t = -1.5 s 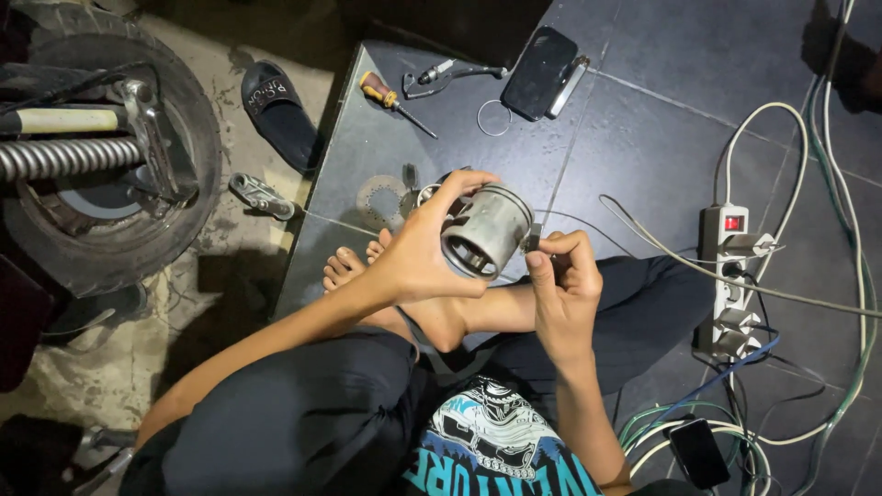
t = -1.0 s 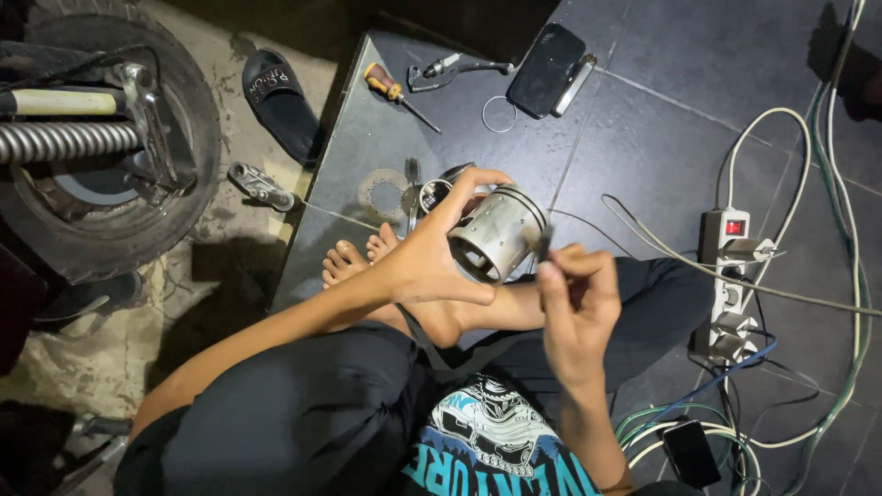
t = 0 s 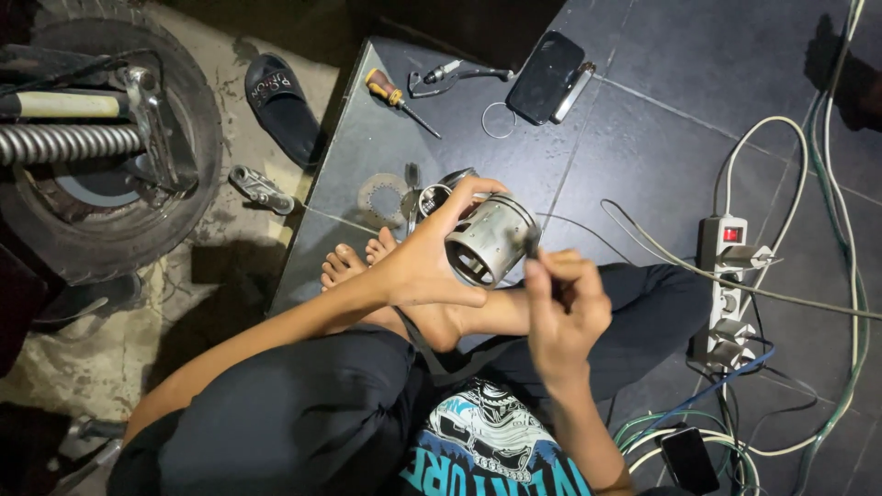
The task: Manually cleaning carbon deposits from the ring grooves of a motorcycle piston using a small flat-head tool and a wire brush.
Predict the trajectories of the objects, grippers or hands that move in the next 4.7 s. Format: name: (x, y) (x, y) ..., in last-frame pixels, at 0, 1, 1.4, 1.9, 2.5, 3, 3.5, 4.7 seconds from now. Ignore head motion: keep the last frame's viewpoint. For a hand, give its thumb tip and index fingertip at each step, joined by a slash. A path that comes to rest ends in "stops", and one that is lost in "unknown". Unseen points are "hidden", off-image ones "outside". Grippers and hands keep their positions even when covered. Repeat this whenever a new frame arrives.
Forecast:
small dark flat scraping tool: (533, 248) (532, 234) (519, 255) (524, 244) (515, 260) (526, 244) (501, 265) (526, 234)
right hand: (529, 265)/(539, 266) (531, 251)/(539, 250) (517, 270)/(526, 271) (522, 262)/(528, 267) (512, 273)/(520, 277) (523, 262)/(528, 265) (503, 280)/(510, 280) (521, 252)/(527, 253)

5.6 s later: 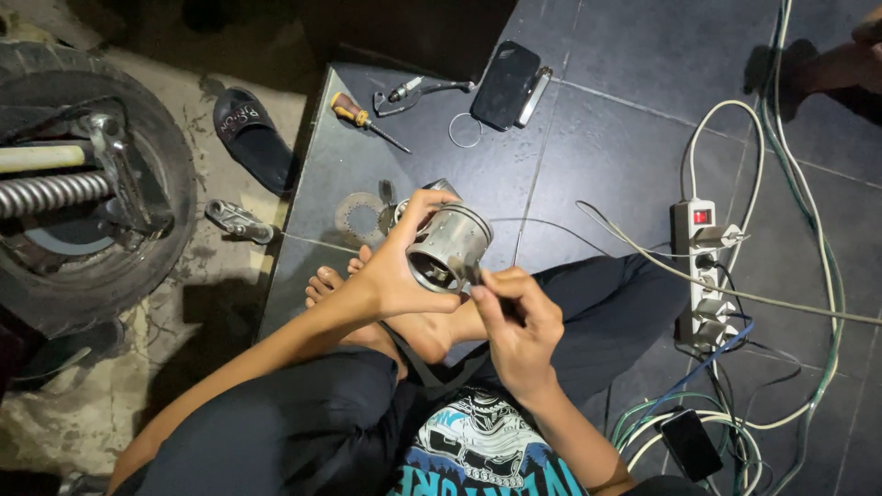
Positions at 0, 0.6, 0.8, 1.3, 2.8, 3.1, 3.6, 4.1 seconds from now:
small dark flat scraping tool: (473, 276) (482, 267) (498, 247) (476, 278) (488, 244) (469, 274) (489, 241) (479, 260)
right hand: (475, 281)/(482, 283) (481, 279)/(489, 284) (496, 262)/(504, 264) (477, 295)/(487, 290) (485, 262)/(495, 262) (466, 285)/(478, 286) (487, 256)/(495, 261) (474, 272)/(487, 272)

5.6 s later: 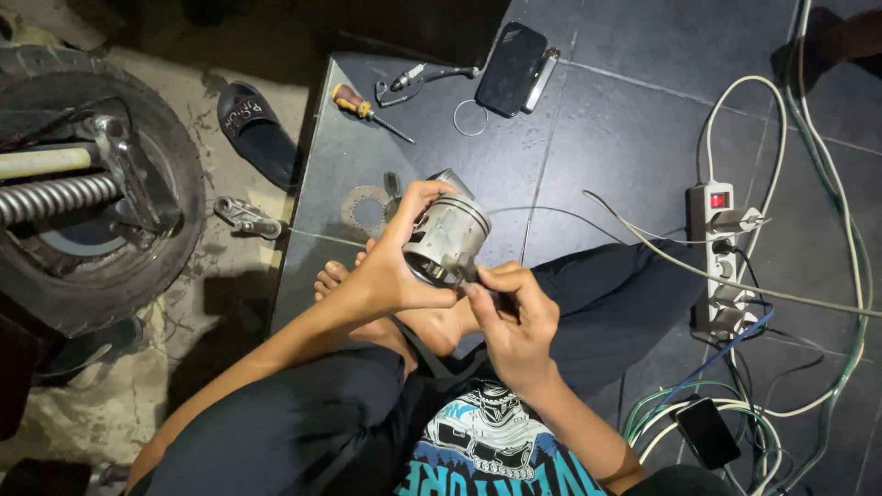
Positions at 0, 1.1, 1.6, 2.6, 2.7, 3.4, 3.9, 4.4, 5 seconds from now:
small dark flat scraping tool: (467, 276) (477, 265) (482, 239) (484, 241) (464, 263) (460, 269) (487, 238) (476, 252) (469, 264)
right hand: (467, 287)/(478, 281) (476, 279)/(485, 278) (482, 256)/(491, 257) (480, 253)/(491, 250) (460, 275)/(472, 271) (461, 288)/(473, 275) (481, 260)/(492, 249) (476, 275)/(487, 267) (469, 277)/(480, 274)

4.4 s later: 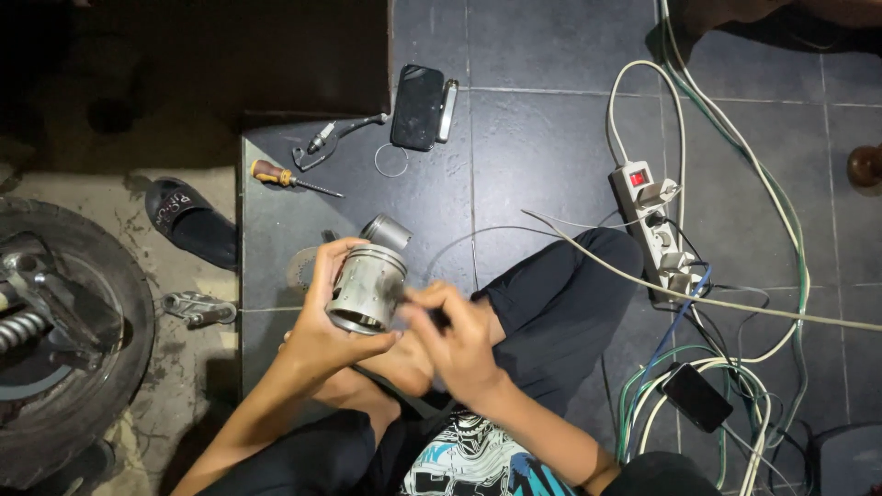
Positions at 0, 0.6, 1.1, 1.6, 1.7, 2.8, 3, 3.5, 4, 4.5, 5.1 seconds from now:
small dark flat scraping tool: (401, 295) (398, 308) (407, 286) (411, 282) (414, 273) (407, 301) (405, 298) (408, 284) (399, 311) (420, 272) (410, 273)
right hand: (408, 316)/(414, 306) (401, 320)/(411, 314) (408, 299)/(416, 295) (413, 298)/(424, 293) (413, 295)/(424, 293) (409, 314)/(417, 306) (407, 311)/(416, 305) (407, 294)/(417, 294) (401, 320)/(412, 318) (419, 287)/(431, 287) (411, 287)/(422, 291)

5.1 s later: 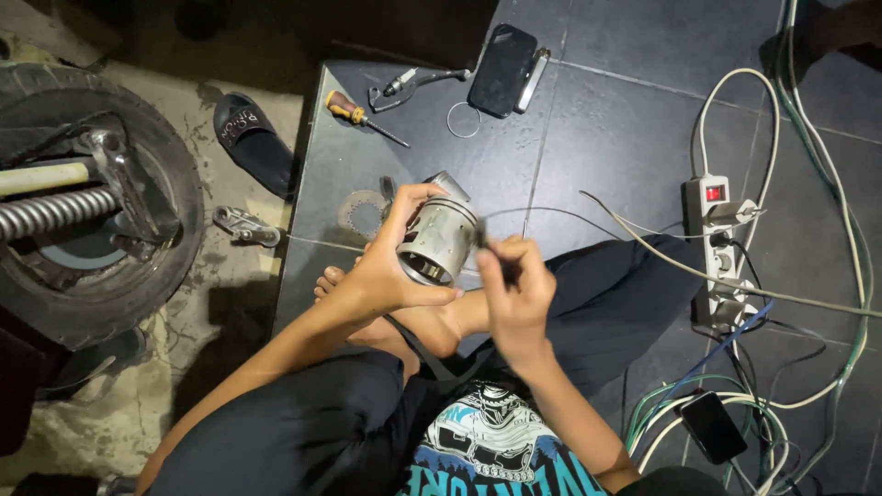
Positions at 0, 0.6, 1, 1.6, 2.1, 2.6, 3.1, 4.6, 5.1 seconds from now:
small dark flat scraping tool: (481, 237) (475, 254) (482, 235) (471, 244) (461, 257) (479, 243) (458, 278) (474, 244) (478, 253)
right hand: (479, 251)/(489, 258) (471, 266)/(482, 270) (481, 252)/(486, 252) (472, 259)/(481, 257) (460, 272)/(471, 268) (479, 260)/(487, 260) (460, 287)/(471, 281) (472, 257)/(485, 257) (476, 266)/(487, 267)

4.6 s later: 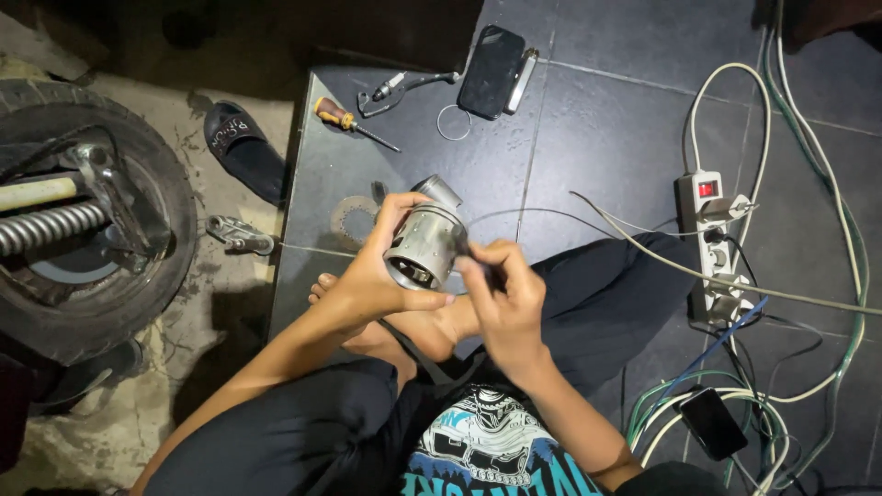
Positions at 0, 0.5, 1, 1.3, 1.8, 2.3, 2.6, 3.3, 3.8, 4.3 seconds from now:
small dark flat scraping tool: (462, 247) (467, 255) (461, 260) (465, 257) (464, 243) (453, 263) (453, 261) (467, 238) (453, 255) (459, 258)
right hand: (461, 260)/(473, 260) (465, 269)/(476, 269) (458, 273)/(469, 271) (463, 270)/(473, 266) (465, 261)/(473, 258) (452, 277)/(464, 272) (453, 274)/(465, 269) (463, 257)/(473, 256) (450, 271)/(463, 268) (451, 276)/(470, 270)

